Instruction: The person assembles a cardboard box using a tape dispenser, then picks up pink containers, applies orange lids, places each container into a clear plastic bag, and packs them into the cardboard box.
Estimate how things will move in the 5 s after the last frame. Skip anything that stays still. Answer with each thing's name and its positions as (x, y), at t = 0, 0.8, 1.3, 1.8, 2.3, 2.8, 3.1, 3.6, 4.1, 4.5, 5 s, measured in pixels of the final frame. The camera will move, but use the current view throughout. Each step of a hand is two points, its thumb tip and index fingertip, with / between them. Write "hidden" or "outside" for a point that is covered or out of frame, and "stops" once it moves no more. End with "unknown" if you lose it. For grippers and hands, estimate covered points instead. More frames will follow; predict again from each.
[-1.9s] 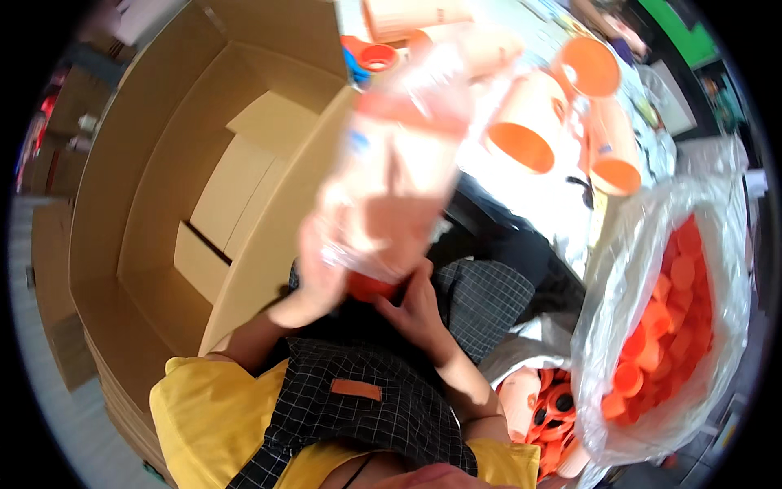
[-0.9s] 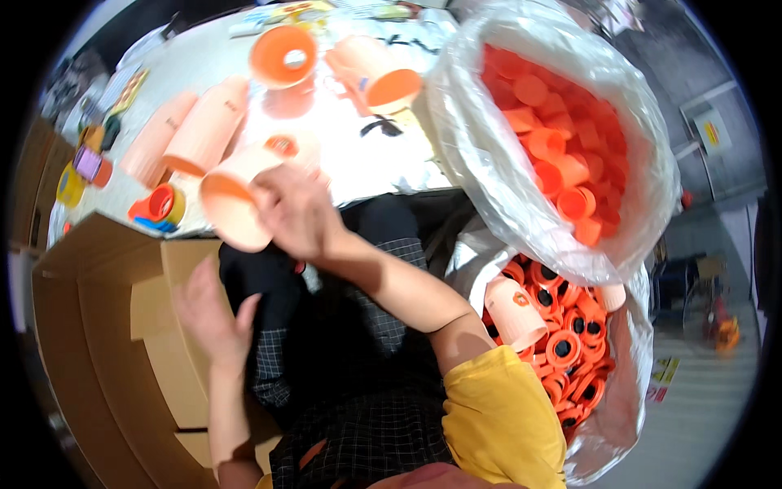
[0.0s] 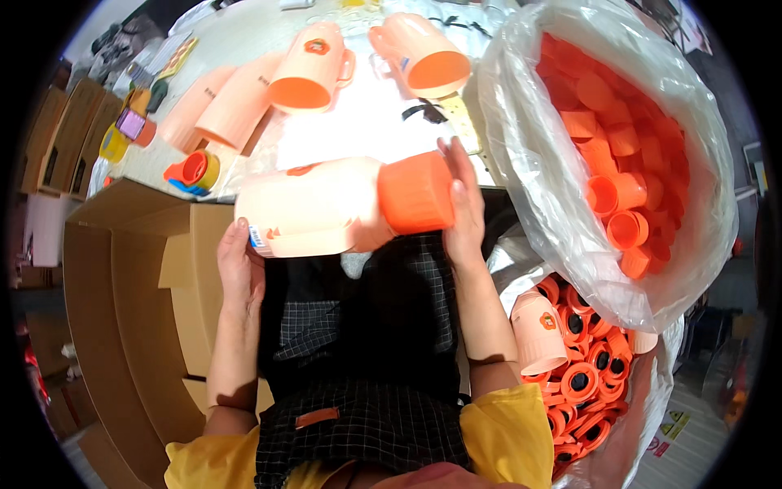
pink container with handle: (315, 208) (386, 295) (366, 288) (358, 281) (358, 303) (369, 297) (369, 301) (374, 306) (369, 297) stops
orange cup-shaped cap: (415, 193) (313, 337) (324, 344) (322, 340) (322, 343) (317, 333) (316, 332) (315, 330) stops
orange ring lid with black center: hidden hidden hidden (463, 256) (408, 264) (412, 252) (412, 255) (432, 278) (427, 271) stops
clear plastic bag: hidden hidden hidden hidden hidden hidden hidden (318, 176) (318, 123) (325, 122) (384, 160)
left hand: (242, 220)/(259, 208) (361, 311)/(380, 270) (332, 300)/(333, 263) (316, 281)/(327, 262) (326, 288)/(340, 269) (358, 323)/(360, 293) (350, 324)/(352, 292) (322, 181)/(314, 181) (322, 91)/(345, 89) (291, 96)/(303, 91) (366, 168)/(369, 176)
right hand: (460, 180)/(446, 147) (507, 298)/(516, 284) (540, 299)/(548, 283) (450, 281)/(470, 260) (410, 320)/(408, 263) (417, 279)/(419, 248) (416, 280)/(417, 255) (388, 206)/(386, 222) (371, 186)/(383, 150) (380, 167)/(381, 164) (399, 162)/(401, 163)

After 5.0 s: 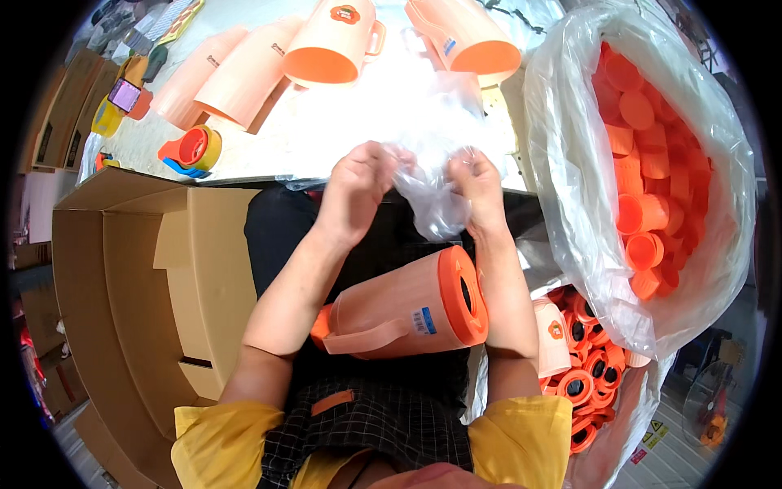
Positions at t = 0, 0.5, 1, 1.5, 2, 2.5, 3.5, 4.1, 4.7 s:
pink container with handle: (391, 307) (391, 307) (283, 245) (204, 407) hidden hidden (206, 412) stops
orange cup-shaped cap: (321, 328) (321, 328) (300, 350) (192, 440) hidden hidden (201, 435) stops
orange ring lid with black center: (463, 295) (463, 295) (242, 177) hidden hidden hidden hidden hidden hidden
clear plastic bag: (434, 171) (465, 229) (249, 258) (194, 411) hidden hidden (201, 408) stops
pink container with handle: (550, 337) (550, 337) (550, 337) (550, 337) (550, 337) (541, 340) (399, 302) (386, 278) (391, 256)
orange cup-shaped cap: hidden hidden hidden hidden hidden hidden hidden (475, 314) (404, 333)
left hand: (400, 168)/(402, 177) (405, 230)/(405, 206) (243, 323)/(226, 304) (209, 408)/(206, 405) (179, 350)/(175, 339) (333, 264)/(345, 262) (344, 292)/(353, 279) (320, 252)/(336, 244) (329, 284)/(308, 293)
right hand: (437, 162)/(437, 162) (497, 266)/(495, 267) (336, 358)/(325, 327) (365, 332)/(358, 322) outside (558, 362)/(568, 368) (617, 247)/(619, 241) (496, 313)/(515, 280) (437, 290)/(444, 252)

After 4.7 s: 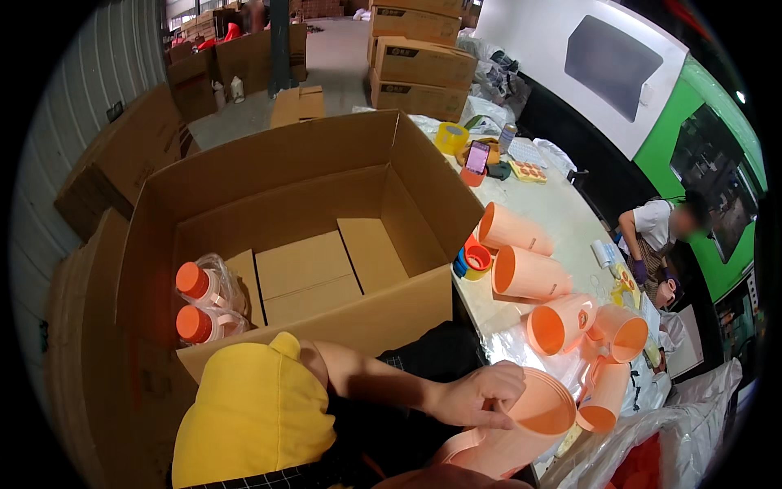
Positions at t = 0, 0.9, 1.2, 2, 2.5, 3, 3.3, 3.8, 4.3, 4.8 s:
pink container with handle: (513, 428) (426, 428) (440, 463) (448, 454) (438, 453) (442, 458) (444, 461) (439, 457) (450, 462) (447, 462)
orange cup-shaped cap: (435, 457) (368, 405) (399, 422) (393, 424) (391, 425) hidden hidden hidden hidden hidden
orange ring lid with black center: hidden hidden outside outside (479, 482) (480, 485) outside (479, 488) (488, 483) (484, 483)
left hand: (515, 408)/(492, 399) (440, 390)/(445, 390) (455, 434)/(465, 428) (448, 425)/(459, 424) (448, 432)/(458, 428) (443, 442)/(454, 430) (442, 440)/(456, 430) (446, 436)/(456, 428) (443, 443)/(460, 430) (438, 444)/(459, 430)
right hand: (468, 468)/(487, 458) outside outside outside outside/(485, 478) outside/(490, 479) outside/(510, 488) outside/(485, 481) outside outside

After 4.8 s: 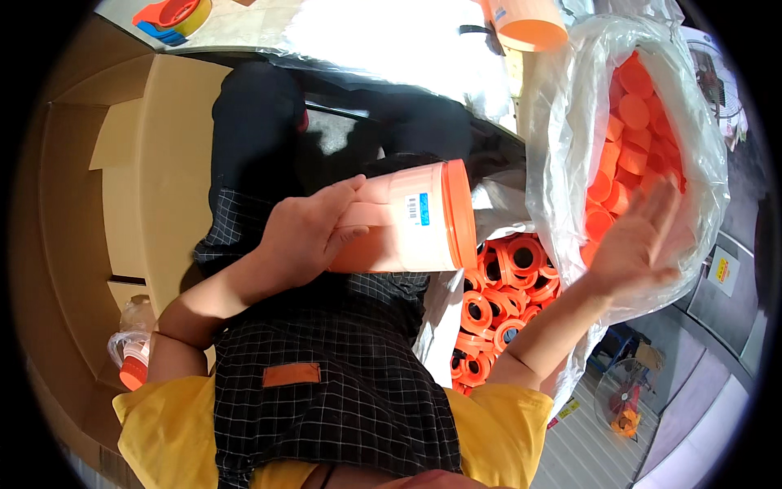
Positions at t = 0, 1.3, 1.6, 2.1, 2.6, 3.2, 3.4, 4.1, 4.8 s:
pink container with handle: (393, 221) (372, 214) (372, 214) (372, 214) (372, 214) (148, 174) (82, 287) (102, 341) (102, 341)
orange cup-shaped cap: hidden (291, 240) (291, 240) (291, 240) (291, 240) (180, 323) (74, 359) (102, 371) (102, 371)
orange ring lid with black center: (459, 214) (458, 201) (458, 201) (458, 201) (458, 201) (125, 61) (83, 230) hidden hidden
clear plastic bag: hidden (432, 102) (441, 109) (469, 104) (479, 159) (138, 163) (78, 283) (104, 324) (104, 324)
left hand: (358, 224)/(361, 181) (436, 62)/(433, 83) (441, 69)/(438, 77) (455, 101)/(455, 112) (420, 141)/(421, 119) (153, 249)/(114, 230) (77, 306)/(68, 280) (77, 259)/(67, 241) unknown
right hand: (676, 273)/(664, 174) (443, 102)/(451, 105) (460, 112)/(464, 122) (465, 123)/(470, 109) (483, 189)/(483, 187) (292, 272)/(267, 221) (299, 249)/(279, 205) (349, 214)/(346, 180) (433, 183)/(450, 169)

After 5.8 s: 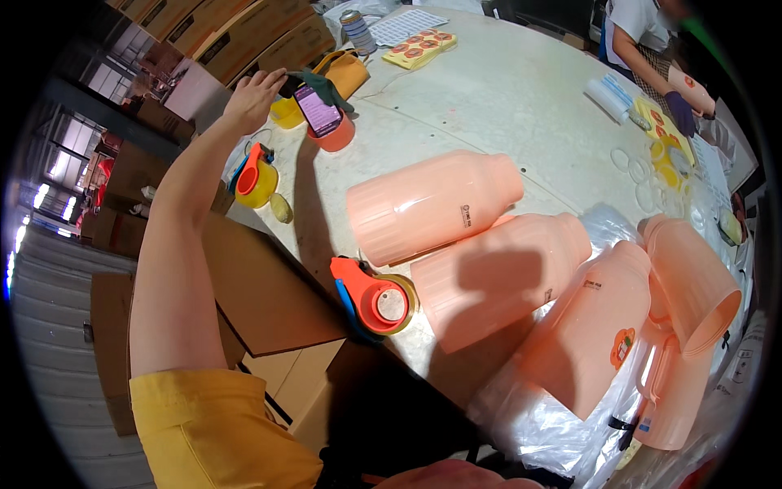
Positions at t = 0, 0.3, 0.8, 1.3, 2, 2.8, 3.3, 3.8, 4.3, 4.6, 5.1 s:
pink container with handle: (589, 328) (589, 328) (589, 328) (589, 328) (574, 300) outside outside (499, 486) outside outside outside
dark green glove: (318, 88) (309, 90) (314, 94) (305, 108) stops
left hand: (262, 100)/(282, 77) (265, 128)/(283, 107) (282, 136)/(286, 128) (478, 315)/(485, 281) (561, 388)/(565, 362) (451, 470)/(476, 466) outside outside outside outside outside
right hand: outside/(544, 486) outside/(544, 485) outside/(542, 484) outside unknown

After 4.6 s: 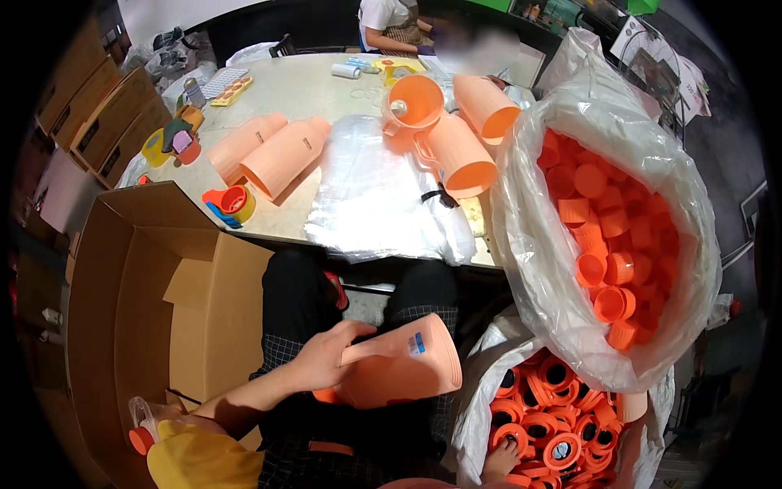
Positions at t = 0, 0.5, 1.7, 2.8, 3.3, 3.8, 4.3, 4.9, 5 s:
pink container with handle: (397, 364) (387, 358) (366, 348) (370, 336) (370, 336) (370, 336) (223, 318) (230, 418) (230, 407)
orange cup-shaped cap: (326, 394) (323, 391) hidden (317, 373) (317, 373) (280, 391) (244, 407) (224, 439) (222, 428)
orange ring lid with black center: (510, 440) (532, 340) (418, 331) (419, 320) (419, 320) (419, 320) (194, 253) hidden hidden
clear plastic bag: hidden hidden hidden (381, 230) (412, 270) (436, 274) (224, 302) (233, 410) (233, 400)
left hand: (360, 363)/(374, 337) (356, 358)/(372, 337) (362, 368)/(368, 343) (371, 216)/(373, 222) (409, 249)/(408, 270) (395, 332)/(390, 307) (219, 342)/(202, 315) (209, 414)/(206, 414) (209, 408)/(205, 407)
right hand: (493, 446)/(506, 440) (527, 354)/(541, 333) (424, 352)/(426, 331) (424, 305)/(420, 309) (437, 280)/(450, 255) (431, 347)/(440, 329) (346, 388)/(337, 345) (352, 385)/(350, 357) (354, 376)/(351, 348)

